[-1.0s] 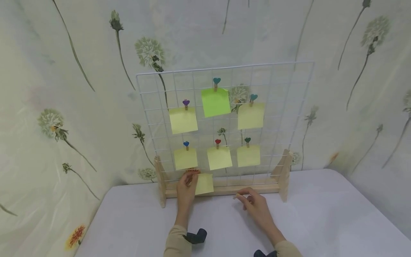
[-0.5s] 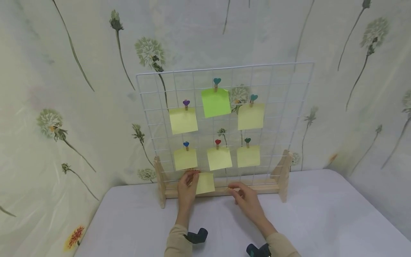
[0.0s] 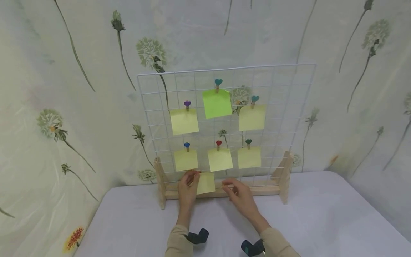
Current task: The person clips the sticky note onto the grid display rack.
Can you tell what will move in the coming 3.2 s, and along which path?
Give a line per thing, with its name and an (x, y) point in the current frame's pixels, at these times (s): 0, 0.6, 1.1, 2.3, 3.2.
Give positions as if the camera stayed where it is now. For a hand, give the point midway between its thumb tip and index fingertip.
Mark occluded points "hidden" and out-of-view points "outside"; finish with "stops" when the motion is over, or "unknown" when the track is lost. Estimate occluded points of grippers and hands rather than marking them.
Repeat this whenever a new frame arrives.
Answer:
small wooden clip: (222, 186) (219, 179) (217, 175) (211, 170) (209, 169)
right hand: (230, 183) (227, 177) (226, 174) (219, 167) (215, 167)

